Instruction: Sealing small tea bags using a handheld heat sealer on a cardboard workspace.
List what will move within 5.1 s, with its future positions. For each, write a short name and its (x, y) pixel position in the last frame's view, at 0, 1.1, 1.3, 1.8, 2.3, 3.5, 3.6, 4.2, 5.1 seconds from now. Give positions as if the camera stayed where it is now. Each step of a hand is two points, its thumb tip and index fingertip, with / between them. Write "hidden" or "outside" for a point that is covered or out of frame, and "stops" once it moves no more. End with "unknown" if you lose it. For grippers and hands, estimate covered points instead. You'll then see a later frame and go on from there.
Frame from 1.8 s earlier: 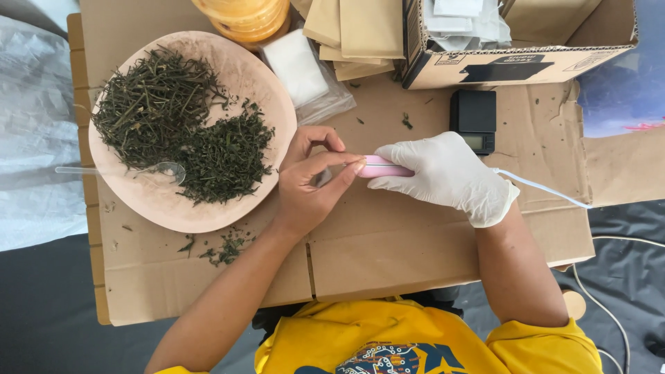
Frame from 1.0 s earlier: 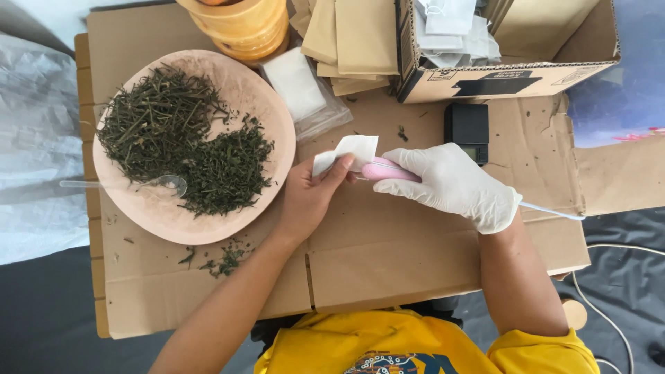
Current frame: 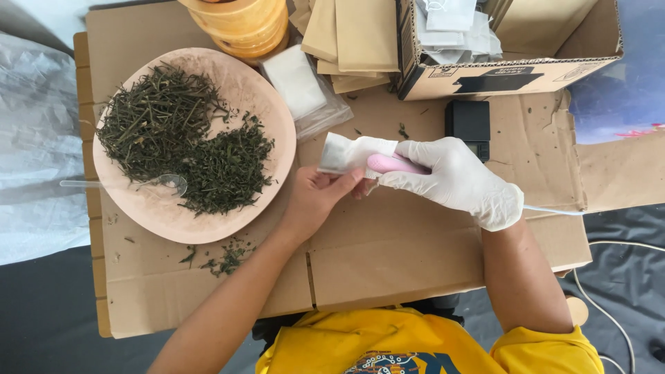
pink handheld heat sealer: (400, 164) (396, 148) (398, 145) (393, 161) (391, 182) (398, 192) (397, 195) (397, 176) (416, 170)
white filled tea bag with string: (353, 155) (350, 146) (351, 146) (346, 145) (351, 173) (350, 186) (349, 189) (351, 178) (358, 176)
left hand: (366, 174)/(368, 186) (375, 177)/(372, 184) (372, 177)/(371, 178) (366, 177)/(363, 181) (365, 175)/(370, 156) (368, 179)/(366, 179) (369, 178)/(365, 179) (354, 161)/(353, 157) (360, 166)/(363, 148)
right hand: (384, 184)/(391, 161) (389, 158)/(384, 152) (395, 154)/(388, 146) (384, 177)/(384, 157) (376, 208)/(374, 181) (382, 217)/(380, 199) (382, 220)/(380, 199) (372, 203)/(382, 162) (372, 69)/(389, 72)

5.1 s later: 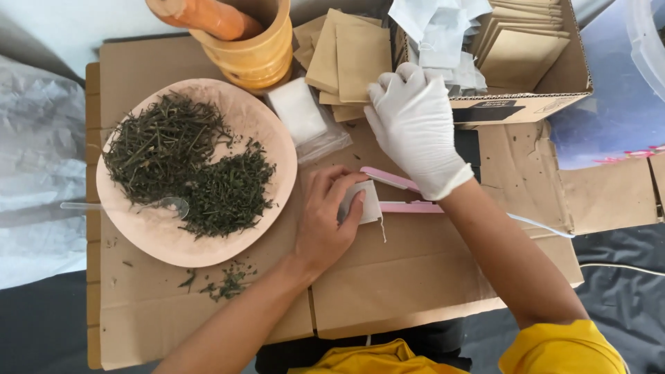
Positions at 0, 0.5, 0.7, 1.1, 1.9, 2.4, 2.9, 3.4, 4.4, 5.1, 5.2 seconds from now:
brown kraft paper sachet: (364, 63) (353, 133) (376, 160) (379, 169) (377, 180) (377, 179) (373, 183) (375, 176) (364, 176) stops
left hand: (361, 192)/(364, 176) (381, 193)/(331, 164) (404, 188)/(363, 130) (409, 177)/(370, 140) (397, 185)/(374, 135) (408, 198)/(378, 141) (400, 212)/(377, 137) (391, 193)/(394, 144) (388, 183)/(362, 129) (386, 180)/(357, 126) (384, 177)/(357, 124)
right hand: (370, 102)/(386, 106) (403, 154)/(394, 156) (408, 162)/(404, 167) (404, 176)/(410, 177) (399, 182)/(400, 177) (397, 178)/(405, 175) (391, 184)/(386, 179) (391, 178)/(396, 174) (379, 187)/(397, 165) (374, 187)/(390, 168) (373, 187)/(390, 168)

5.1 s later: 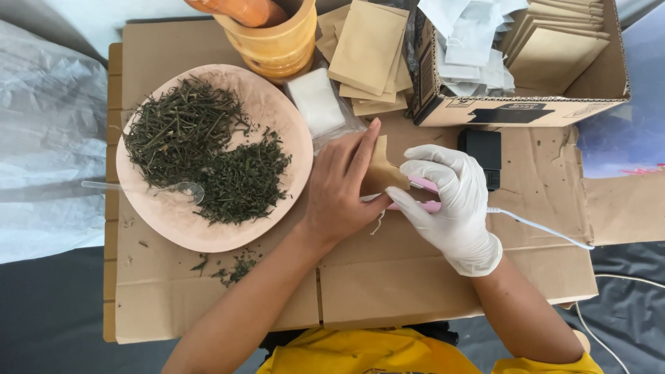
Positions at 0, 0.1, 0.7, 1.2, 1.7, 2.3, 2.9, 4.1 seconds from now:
brown kraft paper sachet: (378, 171) (378, 170) (377, 163) (373, 158) (382, 165) (361, 165) (370, 171) (377, 179)
left hand: (400, 179)/(376, 122) (399, 176)/(376, 120) (405, 177)/(370, 117) (405, 172)/(366, 113) (407, 179)/(380, 120) (384, 172)/(395, 138) (383, 171)/(405, 144) (388, 202)/(404, 155)
right hand: (388, 185)/(406, 167) (387, 185)/(405, 167) (388, 188)/(404, 164) (388, 187)/(390, 159) (393, 182)/(401, 160) (405, 172)/(402, 172) (401, 176)/(393, 167) (396, 191)/(396, 110)

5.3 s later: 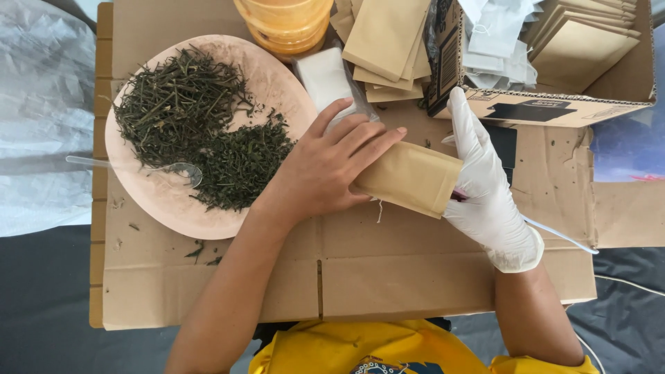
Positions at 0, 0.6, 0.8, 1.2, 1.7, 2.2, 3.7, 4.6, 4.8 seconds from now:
white filled tea bag with string: (383, 188) (383, 188) (383, 188) (383, 188) (383, 188) (331, 215) (456, 149) (443, 181) (446, 172)
brown kraft paper sachet: (405, 178) (403, 171) (406, 183) (406, 185) (355, 130) (360, 135) (378, 153) (388, 165) (387, 164)
left hand: (375, 197)/(400, 130) (368, 201)/(388, 112) (404, 227)/(425, 143) (403, 211)/(423, 148) (371, 148)/(350, 86) (376, 155)/(352, 92) (397, 179)/(377, 110) (388, 184)/(399, 130) (385, 182)/(396, 127)
right hand: (421, 187)/(461, 98) (421, 184)/(460, 97) (442, 194)/(444, 99) (425, 190)/(436, 101) (446, 148)/(446, 130) (334, 196)/(344, 138) (464, 140)/(471, 123) (434, 170)/(434, 158) (428, 158)/(428, 142)

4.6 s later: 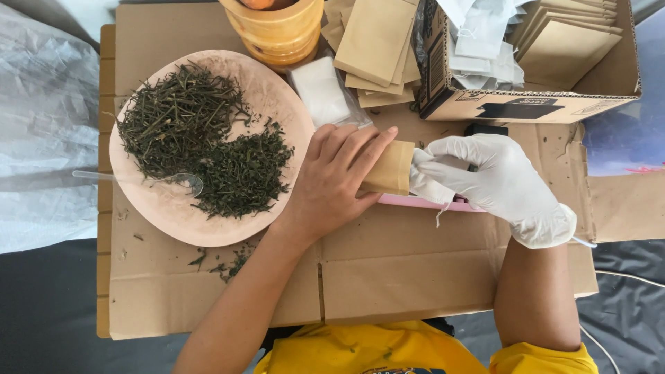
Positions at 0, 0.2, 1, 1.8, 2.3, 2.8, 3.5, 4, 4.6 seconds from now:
white filled tea bag with string: (430, 177) (430, 167) (421, 155) (419, 138) (414, 141) (406, 147) (401, 138) stops
brown kraft paper sachet: (382, 166) (381, 165) (373, 153) (367, 144) (366, 143) (369, 147) (367, 144) (371, 145) (373, 146)
left hand: (384, 184)/(390, 131) (381, 183)/(388, 128) (381, 175)/(372, 118) (372, 162)/(360, 109) (374, 162)/(356, 106) (374, 161)/(364, 110) (374, 161)/(359, 107) (374, 159)/(362, 108) (373, 162)/(366, 112)
right hand: (427, 169)/(427, 157) (420, 157)/(420, 142) (426, 139)/(417, 114) (433, 138)/(437, 127) (432, 134)/(436, 126) (410, 142)/(411, 132) (415, 139)/(416, 133) (402, 146)/(406, 140) (406, 151)/(403, 152)

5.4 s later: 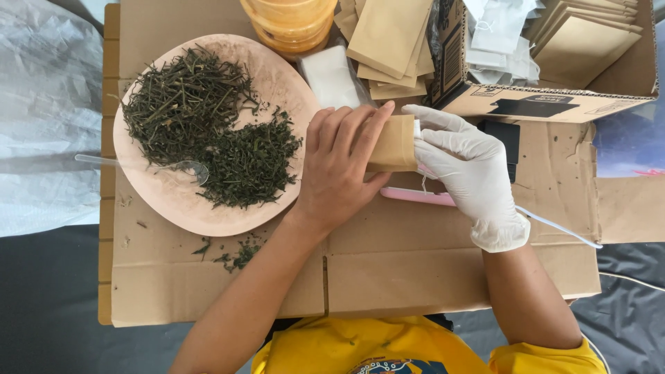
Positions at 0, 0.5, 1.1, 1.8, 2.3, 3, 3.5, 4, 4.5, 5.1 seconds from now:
white filled tea bag with string: (418, 131) (408, 132) (406, 133) (413, 151) hidden hidden hidden hidden hidden hidden
brown kraft paper sachet: (388, 143) (381, 138) (380, 136) (385, 146) (390, 149) (389, 147) (380, 159) (379, 149) (381, 145) (376, 141)
left hand: (390, 159)/(386, 106) (392, 156)/(376, 101) (394, 153)/(377, 97) (395, 158)/(391, 108) (398, 159)/(399, 117) (404, 166)/(397, 116) (403, 178)/(370, 122) (395, 149)/(381, 126) (395, 158)/(400, 113) (404, 156)/(391, 106)
right hand: (414, 144)/(406, 143) (412, 146)/(407, 138) (412, 137)/(412, 126) (419, 143)/(395, 138) (413, 150)/(390, 131) (401, 164)/(383, 148) (436, 200)/(427, 161) (387, 194)/(414, 184) (407, 149)/(404, 100) (427, 125)/(397, 108)

